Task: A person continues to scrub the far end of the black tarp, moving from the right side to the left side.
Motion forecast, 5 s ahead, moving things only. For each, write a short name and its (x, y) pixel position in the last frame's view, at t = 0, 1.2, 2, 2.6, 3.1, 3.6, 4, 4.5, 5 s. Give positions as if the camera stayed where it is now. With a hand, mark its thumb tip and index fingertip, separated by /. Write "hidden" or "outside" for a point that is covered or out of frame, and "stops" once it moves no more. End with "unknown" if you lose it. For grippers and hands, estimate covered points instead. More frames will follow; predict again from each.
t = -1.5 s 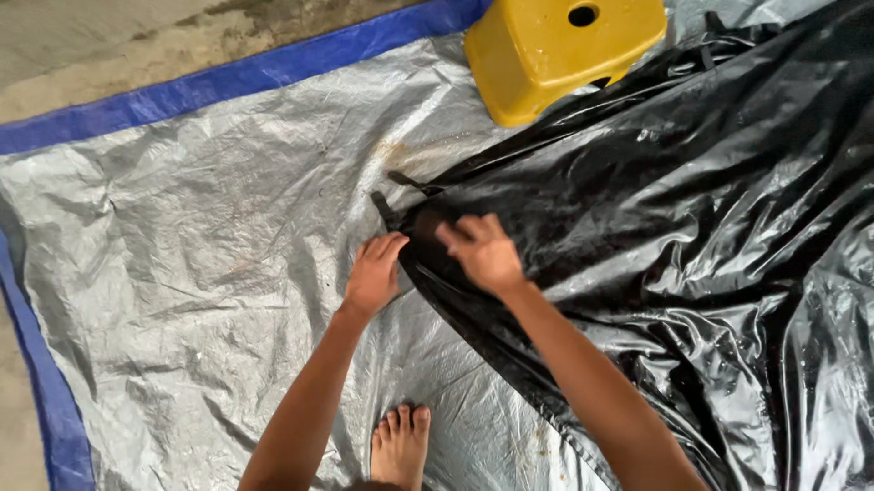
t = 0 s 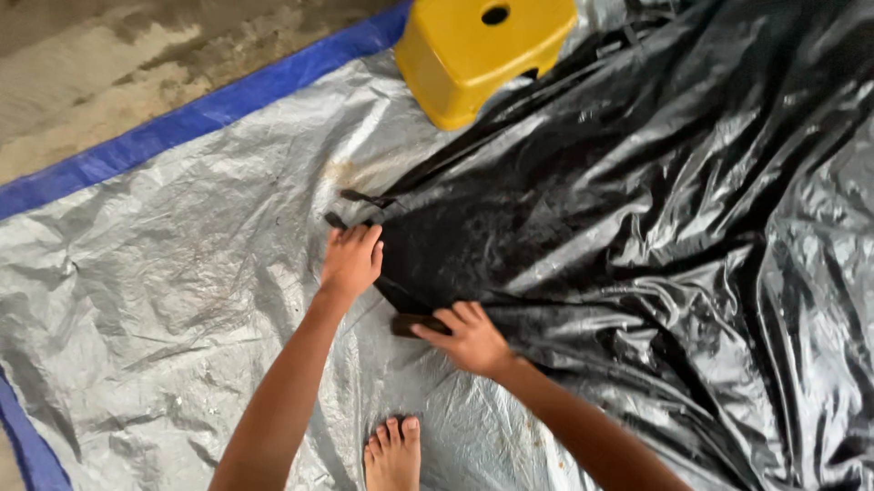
dark brown scrub brush: (423, 326) (563, 250) (564, 240) (579, 243) (669, 234) (613, 354) (722, 265) (626, 347) (590, 417)
left hand: (386, 249)/(386, 232) (471, 419)/(498, 363) (490, 378)/(502, 363) (503, 365)/(498, 366) (607, 402)/(632, 367) (597, 418)/(623, 397) (609, 456)/(610, 442) (597, 465)/(595, 441) (586, 459)/(590, 456)
right hand: (433, 336)/(425, 328) (541, 271)/(543, 255) (539, 264)/(536, 253) (551, 262)/(548, 263) (658, 249)/(655, 225) (638, 363)/(616, 352) (710, 280)/(719, 261) (619, 367)/(622, 348) (602, 435)/(592, 423)

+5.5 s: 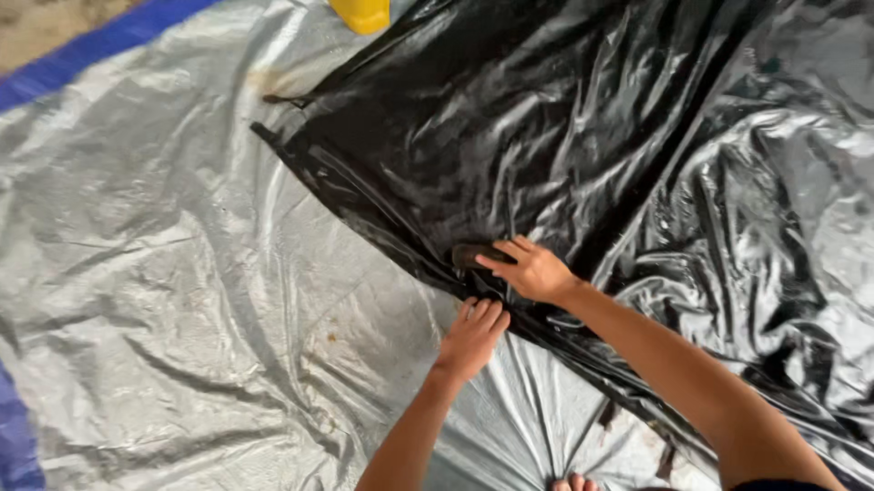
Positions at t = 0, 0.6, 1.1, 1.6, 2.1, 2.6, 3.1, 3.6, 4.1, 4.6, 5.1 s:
dark brown scrub brush: (482, 256) (485, 266) (420, 278) (384, 247) (398, 187) (593, 168) (583, 158) (556, 96) (551, 159) (570, 109) (627, 108)
left hand: (499, 333)/(507, 325) (469, 370)/(467, 352) (454, 354)/(424, 301) (461, 356)/(442, 303) (458, 362)/(439, 307) (449, 331)/(449, 299) (531, 294)/(540, 257) (520, 224)/(512, 201) (528, 201)/(522, 168) (513, 212)/(505, 185) (506, 218)/(497, 176)
right hand: (493, 273)/(477, 255) (495, 285)/(485, 270) (432, 276)/(417, 265) (395, 258)/(381, 251) (394, 225)/(379, 206) (571, 192)/(579, 162) (566, 197)/(563, 164) (542, 122)/(546, 98) (565, 171)/(559, 148) (575, 123)/(571, 102) (604, 142)/(615, 113)

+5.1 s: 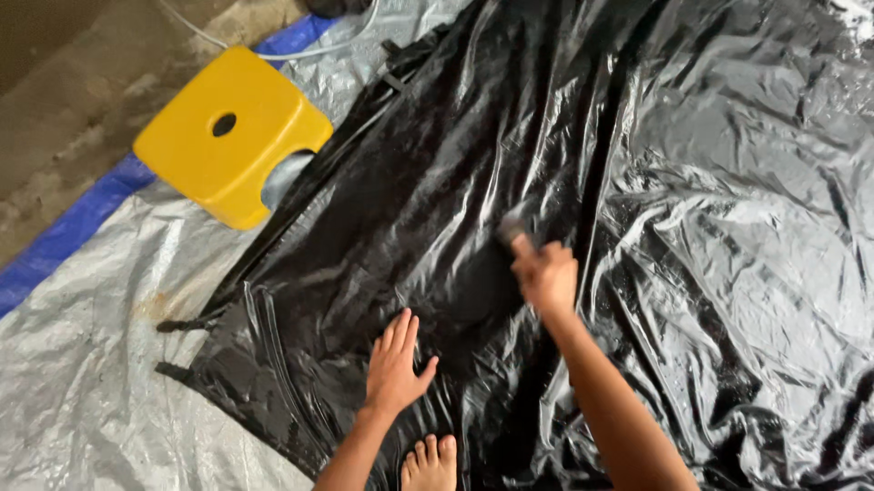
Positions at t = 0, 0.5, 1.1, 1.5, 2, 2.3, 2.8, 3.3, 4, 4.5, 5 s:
dark brown scrub brush: (522, 239) (514, 232) (556, 185) (597, 197) (609, 266) (573, 311) (523, 374) (491, 409) (457, 334) (418, 384) outside
left hand: (437, 367)/(418, 326) (436, 329)/(423, 291) (449, 278)/(436, 232) (427, 309)/(416, 264) (411, 414)/(413, 380) (381, 463)/(392, 431) outside/(368, 484) outside/(458, 468) outside/(444, 479) outside/(443, 485) outside/(408, 462)
right hand: (510, 271)/(511, 248) (507, 260)/(507, 235) (548, 220)/(552, 202) (582, 227)/(585, 208) (608, 303)/(610, 287) (584, 340)/(585, 332) (526, 399)/(540, 392) (490, 413)/(512, 424) (456, 359)/(456, 345) (437, 395)/(420, 386) (441, 488)/(414, 481)

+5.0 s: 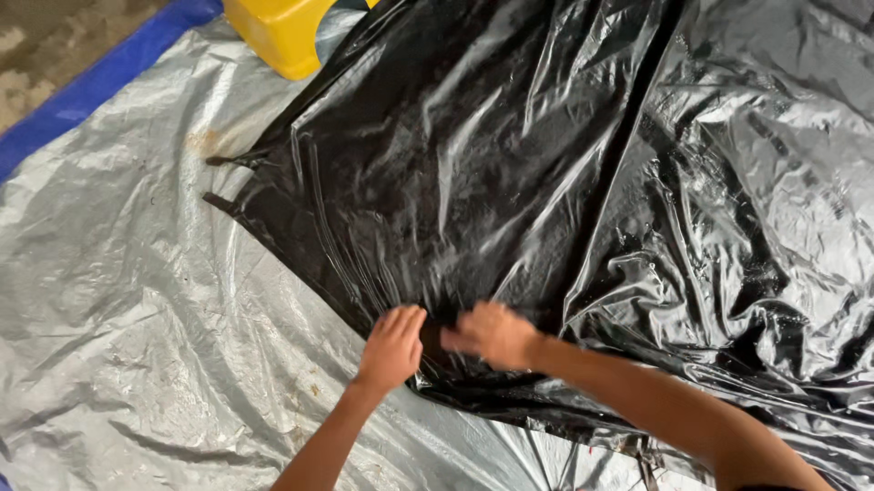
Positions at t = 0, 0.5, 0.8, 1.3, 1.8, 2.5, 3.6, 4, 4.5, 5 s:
dark brown scrub brush: (449, 337) (430, 342) (554, 227) (511, 337) (561, 241) (539, 211) (546, 230) (504, 219) (404, 242) (332, 243)
left hand: (427, 343)/(431, 317) (407, 281)/(413, 255) (469, 299)/(467, 272) (480, 304)/(494, 271) (475, 295)/(489, 267) (482, 411)/(490, 396) (417, 370)/(411, 357) (392, 361)/(379, 347) (379, 322)/(346, 283) (374, 342)/(307, 274)
right hand: (464, 330)/(439, 321) (440, 343)/(424, 330) (543, 262)/(542, 232) (522, 349)/(509, 338) (557, 268)/(548, 247) (536, 239)/(535, 213) (512, 281)/(524, 269) (497, 244)/(506, 218) (416, 262)/(406, 247) (349, 267)/(332, 255)

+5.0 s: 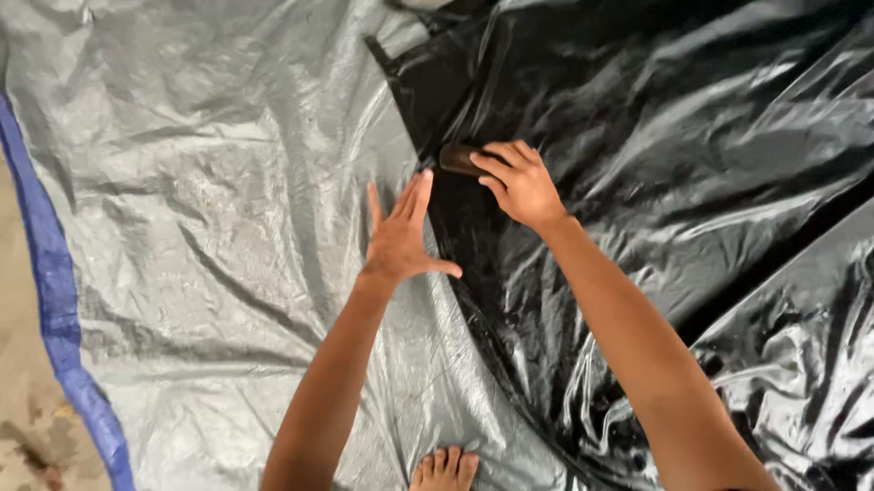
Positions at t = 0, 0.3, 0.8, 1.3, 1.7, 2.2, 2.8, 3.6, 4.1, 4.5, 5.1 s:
dark brown scrub brush: (471, 161) (454, 232) (432, 218) (436, 204) (431, 187) (458, 166) (469, 285) (578, 239) (569, 224) (500, 194) (434, 97)
left hand: (465, 284)/(431, 181) (441, 293)/(422, 175) (396, 169)/(375, 126) (405, 126)/(403, 98) (392, 119)/(380, 83) (433, 151)/(401, 87) (441, 238)/(451, 211) (476, 266)/(484, 239) (482, 272)/(502, 231) (516, 337)/(518, 291) (512, 336)/(517, 293)
right hand: (475, 195)/(466, 174) (468, 246)/(454, 232) (447, 238)/(435, 226) (454, 224)/(441, 209) (451, 211)/(432, 193) (470, 197)/(463, 176) (483, 298)/(474, 290) (573, 270)/(580, 259) (568, 253)/(569, 228) (509, 221)/(502, 200) (435, 136)/(429, 101)

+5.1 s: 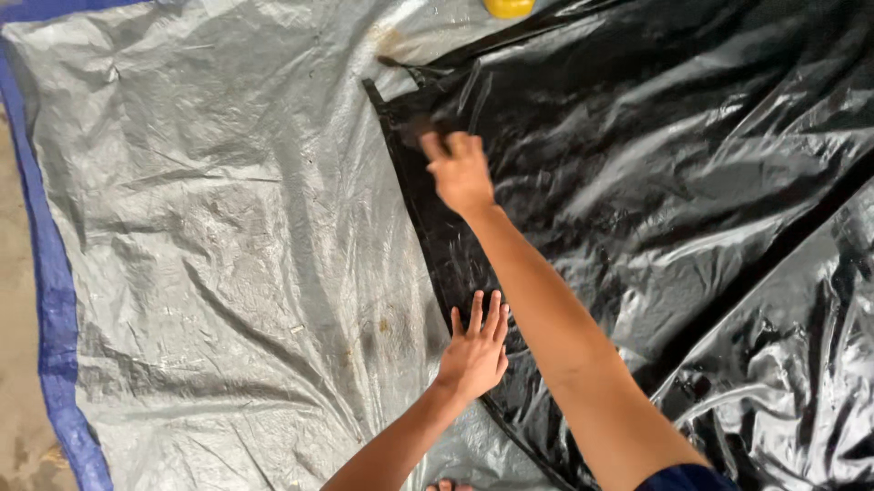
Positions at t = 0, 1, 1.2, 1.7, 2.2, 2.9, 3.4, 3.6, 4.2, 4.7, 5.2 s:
dark brown scrub brush: (427, 138) (581, 133) (514, 224) (583, 204) (532, 204) (597, 163) (571, 176) (668, 159) (710, 177) (673, 229) (585, 332)
left hand: (503, 361)/(507, 319) (500, 359)/(505, 318) (499, 357)/(504, 317) (497, 358)/(502, 316) (495, 358)/(500, 317) (538, 264)/(537, 215) (547, 261)/(543, 218) (546, 265)/(541, 219) (556, 297)/(541, 220) (555, 305)/(538, 222) (535, 276)/(534, 220)
right hand: (429, 172)/(423, 141) (569, 164)/(571, 135) (525, 244)/(516, 224) (582, 223)/(580, 199) (540, 227)/(537, 205) (599, 198)/(598, 160) (568, 198)/(565, 174) (645, 181)/(659, 147) (691, 204)/(702, 173) (671, 255)/(671, 233) (609, 360)/(587, 340)

